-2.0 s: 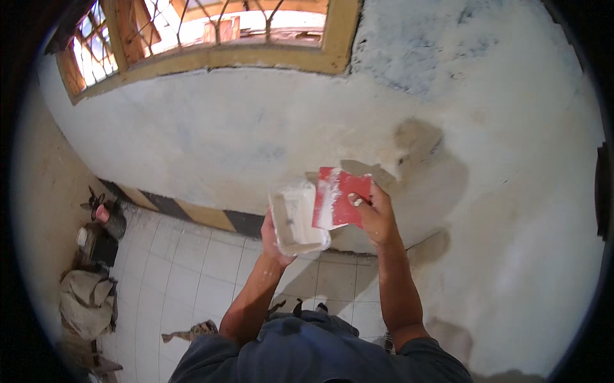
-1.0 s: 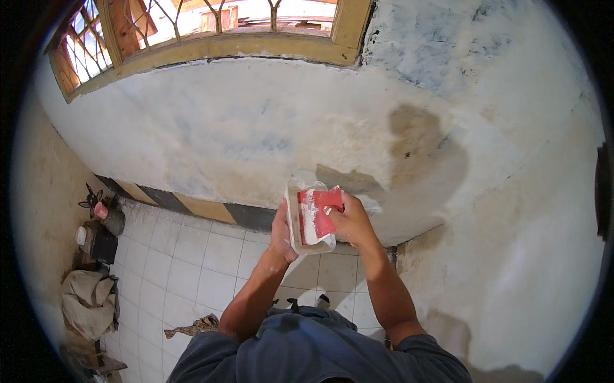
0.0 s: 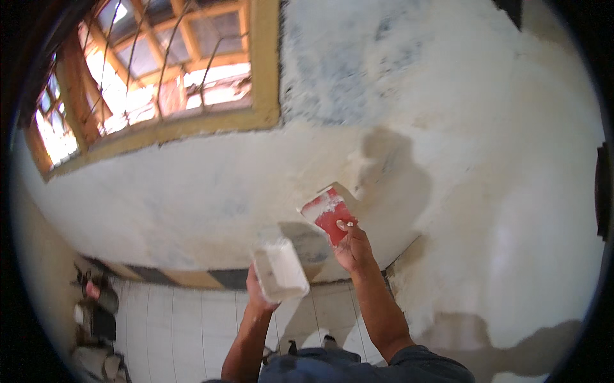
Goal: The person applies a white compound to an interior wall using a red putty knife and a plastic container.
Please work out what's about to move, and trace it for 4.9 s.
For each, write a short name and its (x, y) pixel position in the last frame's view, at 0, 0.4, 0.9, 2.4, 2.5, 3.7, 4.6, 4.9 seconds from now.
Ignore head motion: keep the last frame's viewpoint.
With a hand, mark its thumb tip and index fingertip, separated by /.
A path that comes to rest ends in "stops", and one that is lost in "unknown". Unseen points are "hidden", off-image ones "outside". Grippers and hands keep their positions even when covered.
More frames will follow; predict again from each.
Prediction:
red putty knife: (328, 214) (394, 63) (441, 66) (303, 60) (291, 68) (303, 11) outside (300, 19)
plastic container of white compound: (279, 271) (267, 272) (265, 271) (254, 275) (255, 274) (241, 273) (234, 274) (233, 276)
left hand: (262, 267)/(276, 250) (244, 262)/(264, 253) (242, 262)/(262, 252) (230, 269)/(252, 256) (230, 268)/(252, 256) (215, 272)/(234, 256) (209, 274)/(228, 259) (208, 276)/(226, 261)
right hand: (341, 220)/(341, 212) (393, 77)/(400, 69) (438, 76)/(444, 72) (310, 52)/(322, 47) (304, 60)/(314, 53) (309, 14)/(318, 10) outside (305, 28)/(311, 18)

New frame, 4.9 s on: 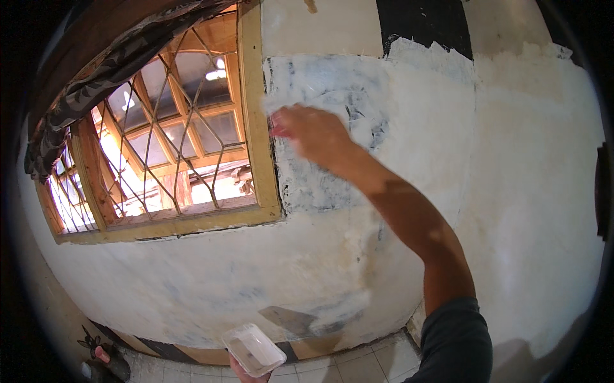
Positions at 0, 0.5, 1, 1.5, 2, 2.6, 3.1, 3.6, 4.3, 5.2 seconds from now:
red putty knife: (279, 124) (402, 165) (288, 157) (307, 108) (331, 116) (392, 104) (286, 133) (393, 130) (296, 87) (312, 99)
plastic container of white compound: (253, 349) (265, 345) (256, 349) (249, 351) (254, 351) (251, 352) (254, 348) (266, 336) hidden hidden
left hand: (229, 350)/(246, 337) (241, 343)/(259, 330) (234, 348)/(250, 335) (226, 350)/(242, 336) (229, 350)/(246, 335) (227, 350)/(244, 336) (231, 347)/(249, 333) (247, 334)/(259, 322) unknown
right hand: (285, 132)/(288, 122) (400, 172)/(405, 170) (297, 155)/(300, 148) (311, 119)/(310, 113) (325, 144)/(322, 133) (383, 112)/(392, 103) (296, 142)/(293, 134) (381, 139)/(383, 133) (296, 110)/(296, 98) (322, 110)/(315, 99)

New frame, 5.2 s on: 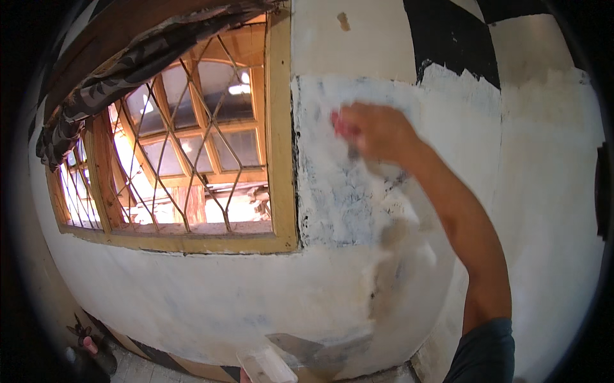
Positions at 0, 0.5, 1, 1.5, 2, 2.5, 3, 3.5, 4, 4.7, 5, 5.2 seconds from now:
red putty knife: (342, 124) (342, 240) (393, 168) (386, 148) (431, 107) (398, 141) (389, 179) (435, 196) (371, 215) (381, 183) (393, 195) (388, 242)
plastic container of white compound: hidden (274, 370) (264, 372) (284, 370) (284, 369) (290, 364) (295, 365) (293, 371) (300, 370) (301, 372) (296, 372) (293, 372)
right hand: (351, 137)/(345, 125) (341, 256)/(338, 246) (388, 179)/(387, 173) (390, 168)/(384, 162) (426, 120)/(427, 112) (398, 153)/(400, 143) (394, 190)/(390, 179) (430, 203)/(435, 202) (377, 220)/(375, 211) (384, 193)/(382, 184) (380, 222)/(381, 210) (388, 247)/(385, 242)

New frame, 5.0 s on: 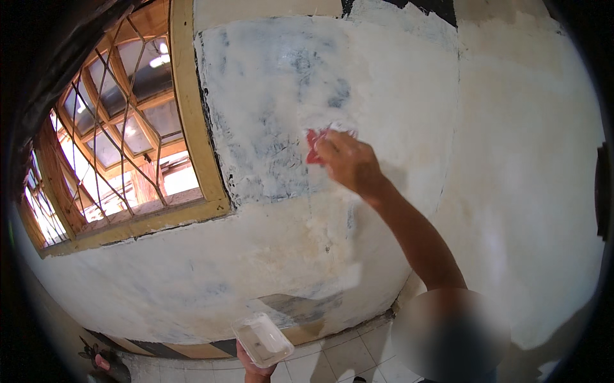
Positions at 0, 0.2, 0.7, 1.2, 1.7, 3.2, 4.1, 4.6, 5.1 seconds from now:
red putty knife: (324, 140) (328, 192) (269, 178) (317, 67) (383, 146) (315, 281) (296, 323) (298, 323) (302, 323)
plastic container of white compound: (263, 340) (261, 340) (258, 343) (253, 340) (260, 340) (268, 335) (271, 331) (278, 332) (281, 333)
left hand: (248, 340)/(254, 324) (244, 340)/(255, 326) (234, 340)/(250, 326) (228, 340)/(245, 325) (238, 340)/(251, 324) (243, 334)/(258, 319) (249, 325)/(266, 313) (252, 323)/(275, 312) (256, 322)/(278, 314)
right hand: (314, 171)/(312, 158) (330, 197)/(325, 193) (272, 191)/(269, 179) (327, 83)/(325, 72) (383, 152)/(387, 152) (321, 286)/(325, 283) (301, 312)/(299, 307) (303, 312)/(303, 313) (309, 312)/(306, 311)

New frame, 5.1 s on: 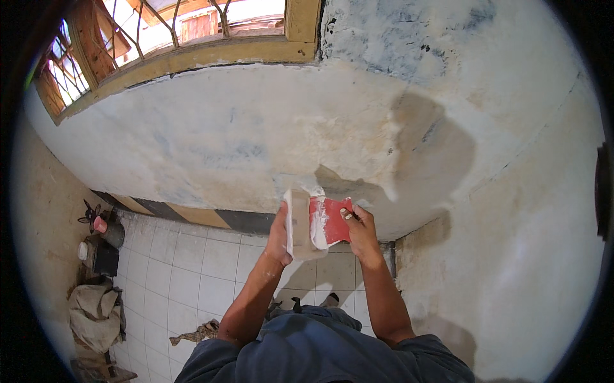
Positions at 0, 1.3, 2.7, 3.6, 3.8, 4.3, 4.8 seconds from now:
red putty knife: (329, 220) (406, 78) (408, 113) (404, 143) (444, 130) (355, 95) (435, 131)
plastic container of white compound: (304, 223) (302, 221) (269, 227) (274, 228) (279, 233) (268, 229) (276, 228)
left hand: (282, 202)/(310, 200) (283, 208)/(306, 200) (250, 215)/(269, 206) (252, 217)/(272, 207) (255, 221)/(279, 211) (245, 219)/(267, 207) (254, 217)/(275, 207)
right hand: (342, 211)/(338, 209) (398, 95)/(408, 87) (397, 115)/(404, 114) (403, 144)/(411, 141) (431, 129)/(436, 130) (333, 111)/(341, 102) (417, 130)/(424, 125)

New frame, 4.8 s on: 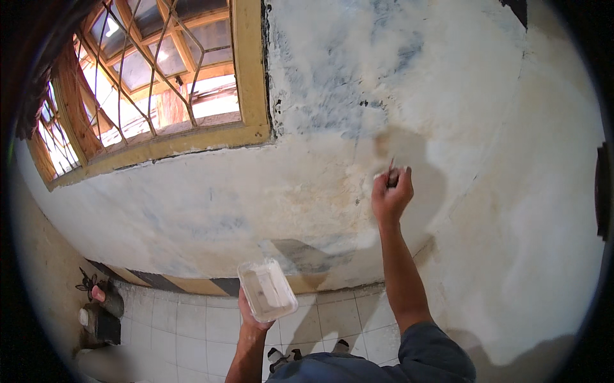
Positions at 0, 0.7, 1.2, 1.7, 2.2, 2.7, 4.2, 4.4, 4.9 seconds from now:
red putty knife: (391, 173) (366, 120) (434, 139) (360, 142) (346, 222) (310, 273) (322, 274) (326, 265) (406, 80)
plastic container of white compound: (267, 289) (258, 291) (260, 290) (264, 287) (281, 285) (283, 281) (294, 279) stops
left hand: (245, 282)/(263, 271) (236, 285)/(255, 273) (238, 283)/(257, 271) (242, 280)/(261, 269) (267, 281)/(275, 265) (260, 272)/(281, 261) (271, 263)/(296, 256) (272, 268)/(295, 257) (276, 267)/(295, 257)
right hand: (375, 177)/(381, 171) (349, 146)/(352, 138) (419, 142)/(423, 139) (349, 156)/(356, 153) (345, 236)/(345, 232) (315, 261)/(316, 252) (329, 266)/(326, 264) (339, 260)/(333, 256) (407, 103)/(409, 94)

